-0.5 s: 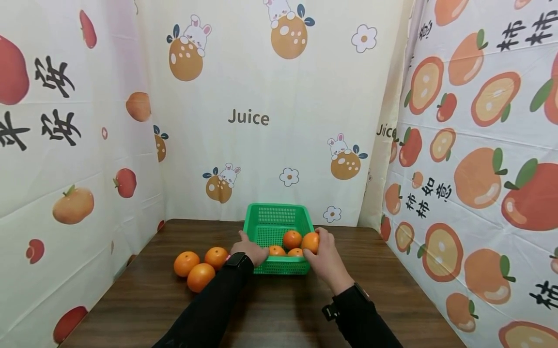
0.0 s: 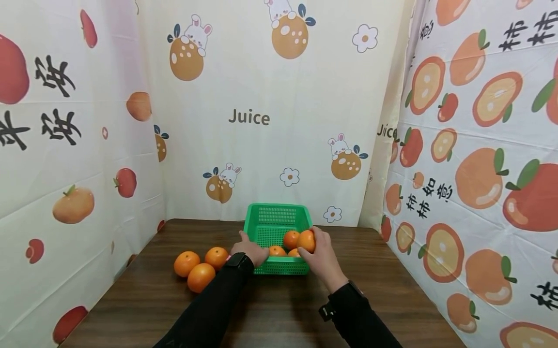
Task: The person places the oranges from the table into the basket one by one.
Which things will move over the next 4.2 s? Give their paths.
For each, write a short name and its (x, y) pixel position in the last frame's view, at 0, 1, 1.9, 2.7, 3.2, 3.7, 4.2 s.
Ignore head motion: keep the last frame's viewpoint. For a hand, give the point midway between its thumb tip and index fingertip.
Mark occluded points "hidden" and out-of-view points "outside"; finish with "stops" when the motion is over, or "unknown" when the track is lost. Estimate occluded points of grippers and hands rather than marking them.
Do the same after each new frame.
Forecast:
orange: (306, 241) (302, 239) (293, 236) (288, 233) (287, 233) (284, 233) (280, 231)
right hand: (303, 240) (300, 236) (291, 234) (286, 231) (284, 231) (281, 231) (278, 230)

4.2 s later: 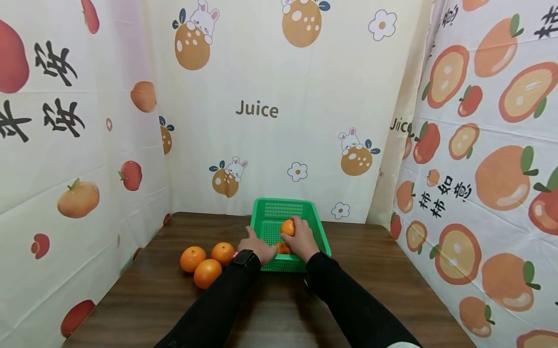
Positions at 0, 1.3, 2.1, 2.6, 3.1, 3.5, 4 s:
orange: (288, 228) (281, 230) hidden hidden (286, 239) stops
left hand: (263, 238) (267, 249) (263, 240) (266, 245) (262, 237) (262, 237) (264, 243)
right hand: (286, 227) (276, 233) (273, 244) (276, 229) (307, 236) (311, 241) (313, 241)

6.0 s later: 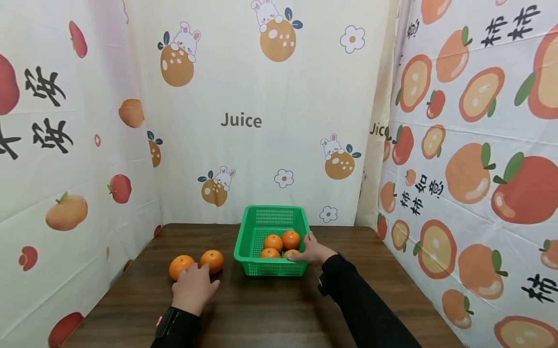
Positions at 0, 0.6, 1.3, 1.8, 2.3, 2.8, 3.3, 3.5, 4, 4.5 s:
orange: (197, 279) (201, 281) (212, 286) (217, 287) (224, 290) (229, 278) (234, 261) (237, 256) (244, 248) (250, 240)
left hand: (212, 278) (204, 282) (214, 288) (219, 290) (227, 297) (234, 283) (240, 261) (243, 256) (252, 245) (257, 241)

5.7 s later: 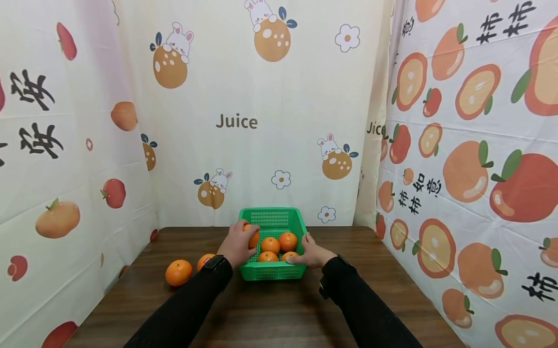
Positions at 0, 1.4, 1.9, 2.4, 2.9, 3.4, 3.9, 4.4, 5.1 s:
orange: (251, 236) (257, 243) (257, 246) (258, 249) (259, 250) (260, 248) (261, 248) (262, 247) (265, 245)
left hand: (257, 240) (260, 246) (260, 249) (261, 250) (262, 251) (258, 251) (259, 252) (258, 255) (260, 258)

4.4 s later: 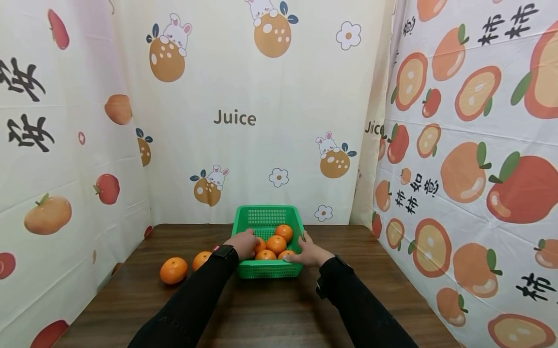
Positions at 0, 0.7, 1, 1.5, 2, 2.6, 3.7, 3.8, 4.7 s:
orange: (201, 261) (201, 261) (201, 261) (201, 261) (201, 261) (201, 261) (211, 260) (212, 260) (216, 268)
left hand: (255, 254) (257, 257) (258, 255) (257, 253) (254, 244) (258, 267) (211, 259) (211, 261) (218, 271)

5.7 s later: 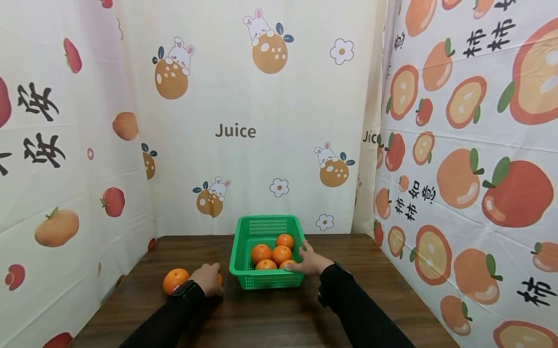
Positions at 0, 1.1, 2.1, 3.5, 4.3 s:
orange: (218, 279) (216, 275) (216, 265) (232, 241) (244, 239)
left hand: (219, 285) (218, 281) (217, 269) (235, 243) (247, 242)

